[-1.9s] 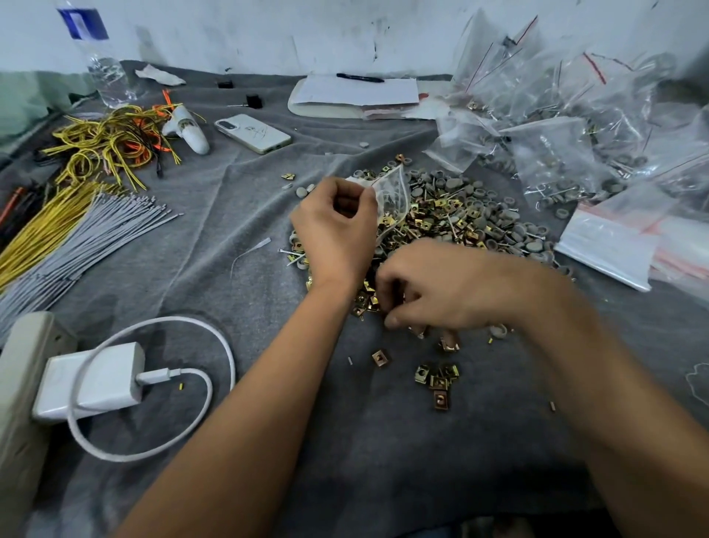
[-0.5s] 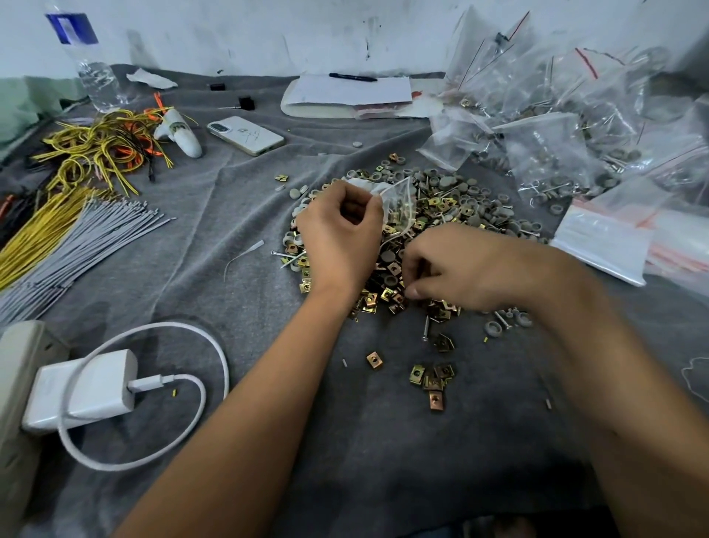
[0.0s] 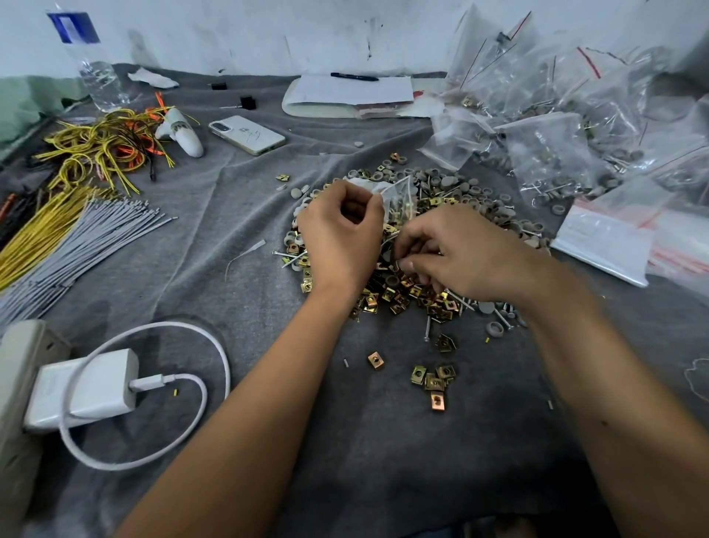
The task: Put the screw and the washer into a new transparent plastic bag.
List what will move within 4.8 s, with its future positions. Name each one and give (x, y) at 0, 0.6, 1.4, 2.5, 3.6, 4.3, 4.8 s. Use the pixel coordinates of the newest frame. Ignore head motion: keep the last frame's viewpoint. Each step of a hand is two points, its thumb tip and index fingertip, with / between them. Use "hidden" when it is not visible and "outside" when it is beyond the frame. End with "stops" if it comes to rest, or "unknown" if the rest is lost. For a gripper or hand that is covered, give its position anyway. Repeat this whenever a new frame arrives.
clear zip bag with red seal: (394, 203) (397, 200) (398, 206) (416, 218) (434, 213) (418, 238) (413, 258)
left hand: (375, 197)/(378, 205) (382, 200)/(381, 209) (379, 199)/(379, 208) (405, 202)/(400, 211) (384, 188)/(403, 205) (365, 171)/(377, 193) (400, 201)/(393, 190)
right hand: (402, 261)/(398, 267) (405, 230)/(399, 222) (392, 315)/(392, 304) (421, 222)/(410, 166) (460, 159)/(447, 191) (460, 160)/(450, 178) (413, 203)/(413, 200)

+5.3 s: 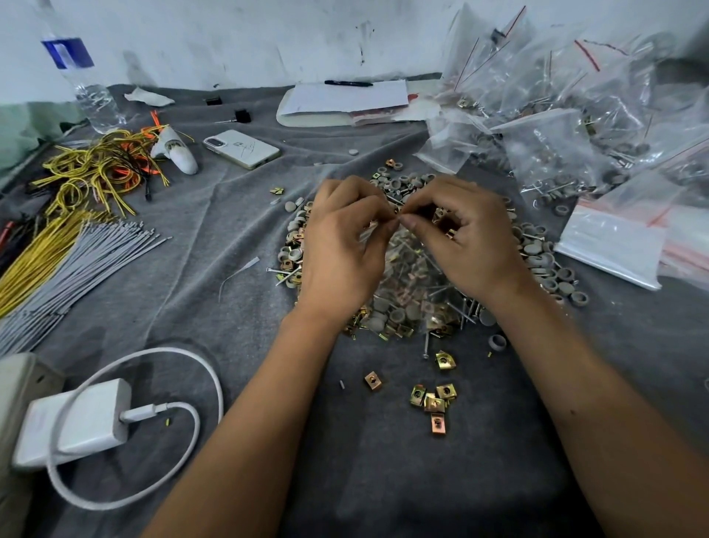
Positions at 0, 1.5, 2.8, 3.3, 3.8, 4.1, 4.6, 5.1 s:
left hand: (392, 220)/(387, 224) (387, 223)/(385, 226) (390, 223)/(387, 224) (378, 220)/(375, 224) (366, 210)/(365, 213) (367, 205)/(366, 207) (367, 209)/(364, 214) (372, 216)/(368, 222)
right hand: (403, 216)/(404, 213) (402, 232)/(399, 222) (411, 213)/(411, 215) (425, 198)/(422, 201) (438, 190)/(433, 196) (451, 182)/(444, 191) (445, 186)/(443, 190) (427, 199)/(425, 200)

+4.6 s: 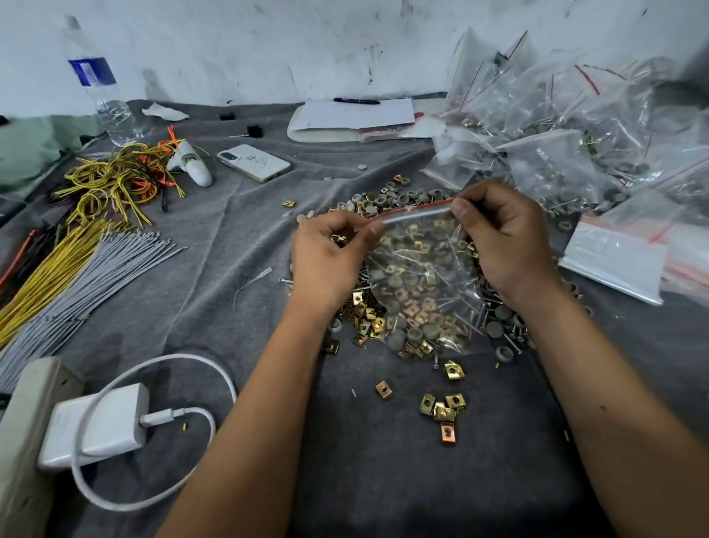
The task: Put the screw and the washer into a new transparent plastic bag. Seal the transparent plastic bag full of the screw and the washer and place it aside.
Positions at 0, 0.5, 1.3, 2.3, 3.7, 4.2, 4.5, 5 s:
clear zip bag with red seal: (423, 280) (418, 288) (394, 238) (546, 160) stops
clear zip bag with red seal: hidden hidden hidden hidden (415, 183) (442, 205) (442, 195) (438, 212)
stack of empty zip bags: (617, 257) (617, 257) (617, 257) (669, 243) (653, 255) stops
left hand: (378, 223)/(375, 227) (383, 230)/(379, 236) (350, 198)/(350, 219) (661, 283)/(655, 264) (395, 208)/(382, 222) (438, 252)/(424, 239) (450, 236)/(439, 229) (406, 217)/(407, 227)
right hand: (453, 202)/(452, 206) (436, 215)/(434, 216) (423, 238)/(419, 241) outside (403, 204)/(400, 226) (453, 225)/(444, 227) (453, 212)/(449, 227) (456, 222)/(462, 243)

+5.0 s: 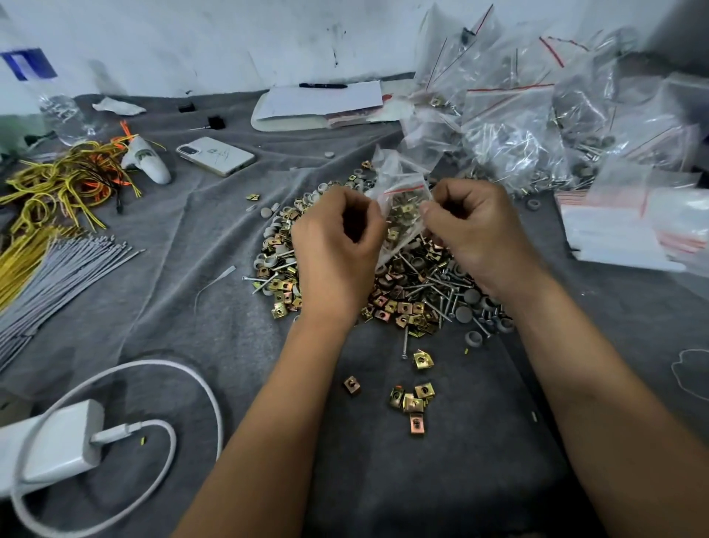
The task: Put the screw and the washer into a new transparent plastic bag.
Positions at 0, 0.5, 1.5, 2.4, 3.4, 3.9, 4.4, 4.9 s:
clear zip bag with red seal: (399, 197) (401, 184) (308, 208) (338, 212) (337, 213) stops
left hand: (366, 205)/(368, 215) (357, 211)/(350, 212) (330, 227)/(333, 223) (319, 213)/(325, 220) (336, 218)/(344, 222) (337, 219)/(344, 223) (342, 222)/(350, 226) (334, 221)/(343, 221)
right hand: (419, 207)/(426, 228) (437, 197)/(453, 194) (358, 307)/(353, 287) (382, 216)/(395, 204) (389, 221)/(396, 208) (372, 250)/(382, 245) (384, 229)/(384, 207) (377, 289)/(381, 270)

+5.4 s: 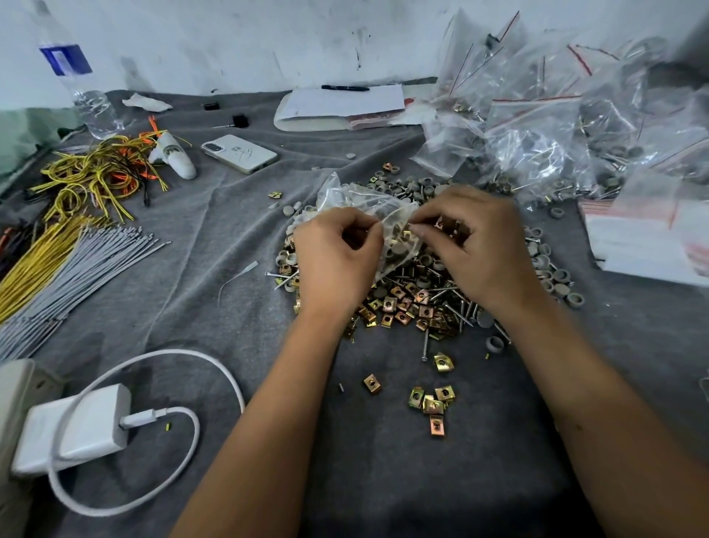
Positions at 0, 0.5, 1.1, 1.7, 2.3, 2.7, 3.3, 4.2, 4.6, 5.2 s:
clear zip bag with red seal: (369, 214) (338, 205) (375, 213) (330, 201) (334, 202) (368, 213) (354, 214) stops
left hand: (375, 227)/(383, 232) (333, 211)/(345, 213) (370, 220)/(378, 223) (316, 206)/(326, 209) (320, 208)/(331, 207) (371, 224)/(377, 228) (345, 216)/(353, 218) (348, 217)/(355, 220) (354, 218)/(362, 222) (355, 217)/(364, 222)
right hand: (412, 224)/(413, 214) (391, 273)/(398, 245) (397, 246)/(392, 227) (362, 329)/(365, 305) (385, 240)/(391, 261) (391, 237)/(391, 224) (373, 340)/(372, 310) (395, 255)/(399, 252) (411, 246)/(389, 234) (413, 239)/(408, 242)

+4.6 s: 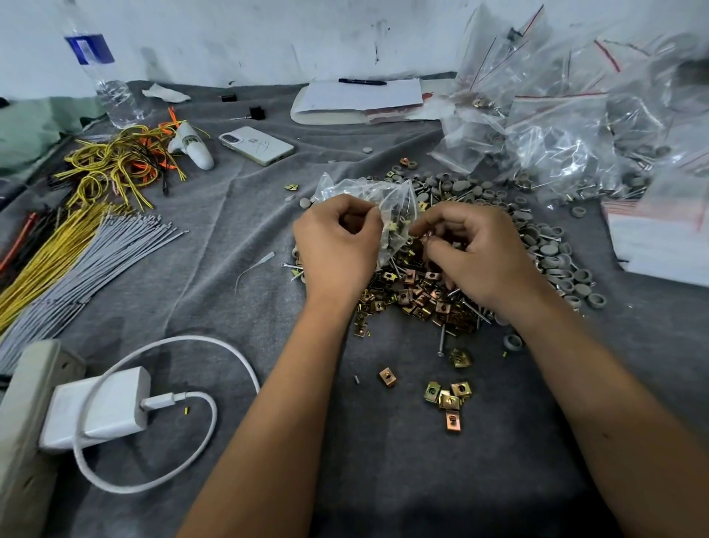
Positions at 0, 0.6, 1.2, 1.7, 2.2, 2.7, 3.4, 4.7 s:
right hand: (430, 241)/(409, 228) (432, 234)/(426, 237) (445, 240)/(465, 256) (427, 238)/(427, 227) (402, 259)/(408, 243) (415, 227)/(421, 221) (406, 228)/(408, 218) (411, 228)/(411, 219)

